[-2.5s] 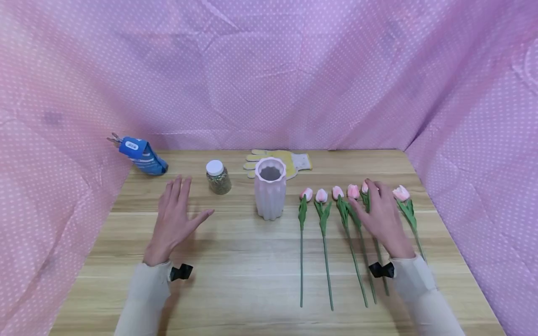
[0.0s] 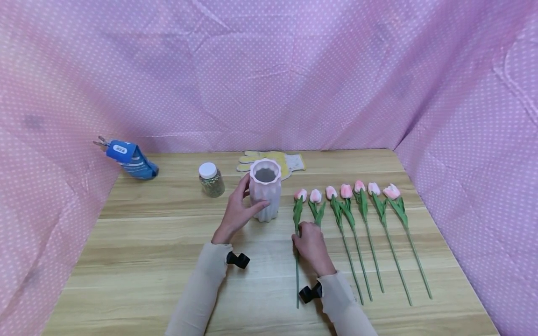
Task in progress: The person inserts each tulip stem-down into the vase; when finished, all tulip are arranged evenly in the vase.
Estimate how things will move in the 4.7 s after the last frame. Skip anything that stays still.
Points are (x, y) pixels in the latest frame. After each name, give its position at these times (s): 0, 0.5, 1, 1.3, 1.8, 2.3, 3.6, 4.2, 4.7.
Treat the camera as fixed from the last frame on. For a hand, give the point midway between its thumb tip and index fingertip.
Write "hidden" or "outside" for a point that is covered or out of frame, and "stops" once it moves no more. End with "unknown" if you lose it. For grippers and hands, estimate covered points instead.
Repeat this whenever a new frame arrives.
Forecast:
pink tulip with green stem: (297, 230) (298, 230) (300, 226) (308, 222) (319, 217) (331, 214) (363, 207) (369, 201) (376, 192)
right hand: (293, 238) (294, 234) (298, 229) (305, 224) (316, 220) (328, 216) (355, 204) (365, 198) (372, 187)

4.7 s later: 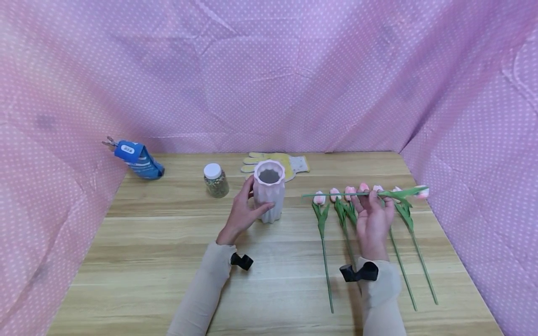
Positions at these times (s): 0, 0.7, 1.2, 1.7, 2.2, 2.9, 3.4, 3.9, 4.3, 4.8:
pink tulip with green stem: (380, 194) (380, 175) (369, 162) (356, 153) (340, 145) (317, 132) (294, 127) (276, 130) (269, 135) (261, 152)
right hand: (376, 190) (377, 174) (365, 159) (349, 150) (331, 143) (308, 133) (284, 131) (269, 136) (262, 141) (258, 158)

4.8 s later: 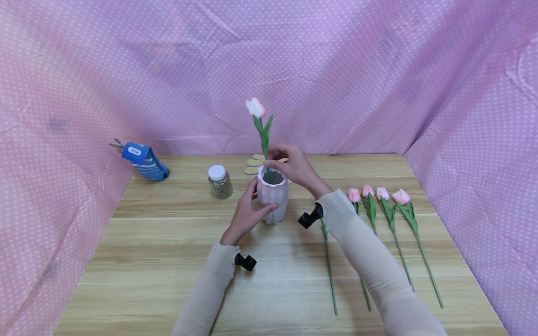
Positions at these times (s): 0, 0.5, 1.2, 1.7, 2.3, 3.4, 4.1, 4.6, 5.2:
pink tulip with green stem: (266, 154) (265, 159) (266, 174) stops
right hand: (263, 160) (272, 156) (272, 149) (287, 146) (327, 151) (351, 202) (340, 228) (334, 235) (326, 242)

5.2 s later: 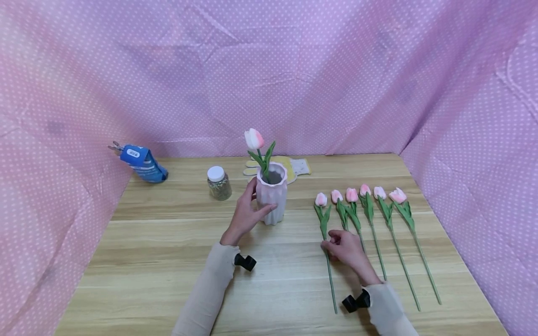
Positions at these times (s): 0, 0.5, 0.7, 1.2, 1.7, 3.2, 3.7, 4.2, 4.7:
pink tulip with green stem: (324, 238) (325, 238) (325, 238) (325, 238) (328, 237) (341, 221) (352, 215) (362, 208) (369, 198)
right hand: (324, 241) (324, 245) (325, 246) (327, 245) (328, 242) (338, 225) (349, 216) (362, 208) (368, 195)

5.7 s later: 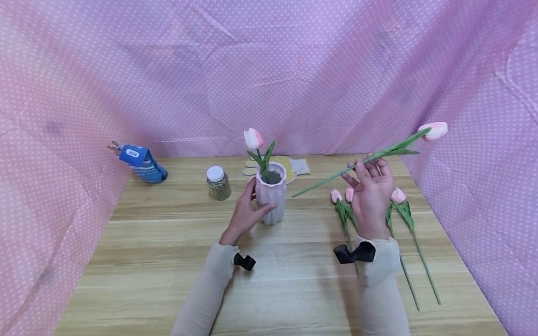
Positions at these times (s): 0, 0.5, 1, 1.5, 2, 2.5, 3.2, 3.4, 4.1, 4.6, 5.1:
pink tulip with green stem: (370, 159) (360, 143) (347, 137) (335, 136) (318, 135) (298, 134) (281, 135) (274, 137) (268, 158) stops
right hand: (363, 157) (353, 141) (339, 136) (328, 136) (308, 136) (288, 138) (273, 142) (269, 146) (278, 152) (283, 142) (282, 141)

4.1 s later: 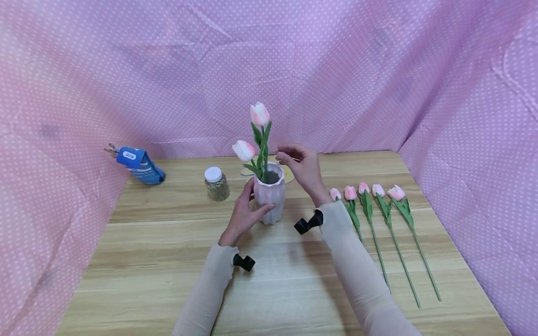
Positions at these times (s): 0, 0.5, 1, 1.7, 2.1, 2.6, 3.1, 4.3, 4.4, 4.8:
pink tulip with green stem: (265, 158) (265, 158) (263, 159) (269, 172) stops
right hand: (276, 151) (280, 142) (280, 141) (289, 146) (313, 159) (339, 185) (349, 211) (347, 240) stops

